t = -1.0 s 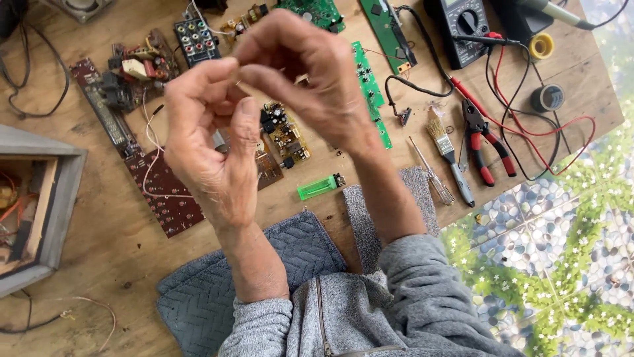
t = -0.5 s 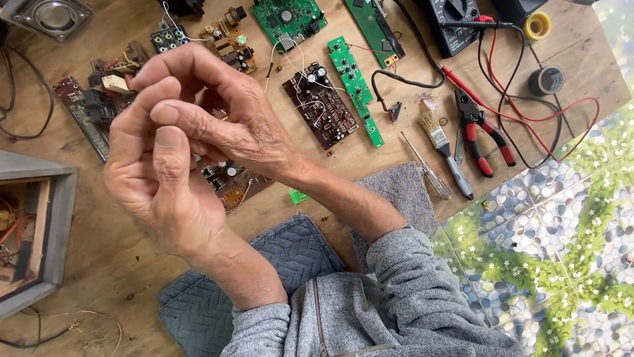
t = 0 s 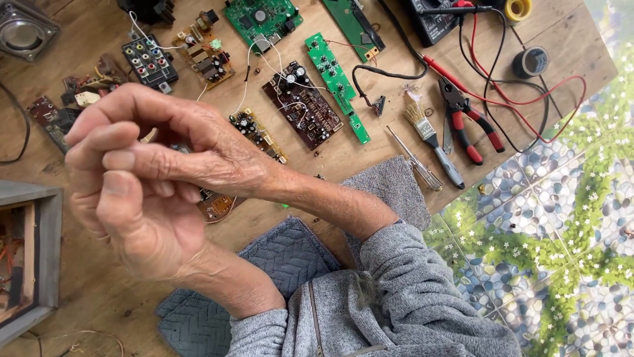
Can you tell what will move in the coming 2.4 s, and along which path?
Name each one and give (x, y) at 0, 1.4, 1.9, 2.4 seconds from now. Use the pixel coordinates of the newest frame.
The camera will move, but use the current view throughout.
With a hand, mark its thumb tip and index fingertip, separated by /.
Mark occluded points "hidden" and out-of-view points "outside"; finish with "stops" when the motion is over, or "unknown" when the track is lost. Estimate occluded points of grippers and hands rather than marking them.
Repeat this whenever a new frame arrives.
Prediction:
right hand: (131, 139)/(121, 122) (137, 124)/(110, 114) (100, 121)/(69, 104) (87, 138)/(58, 123)

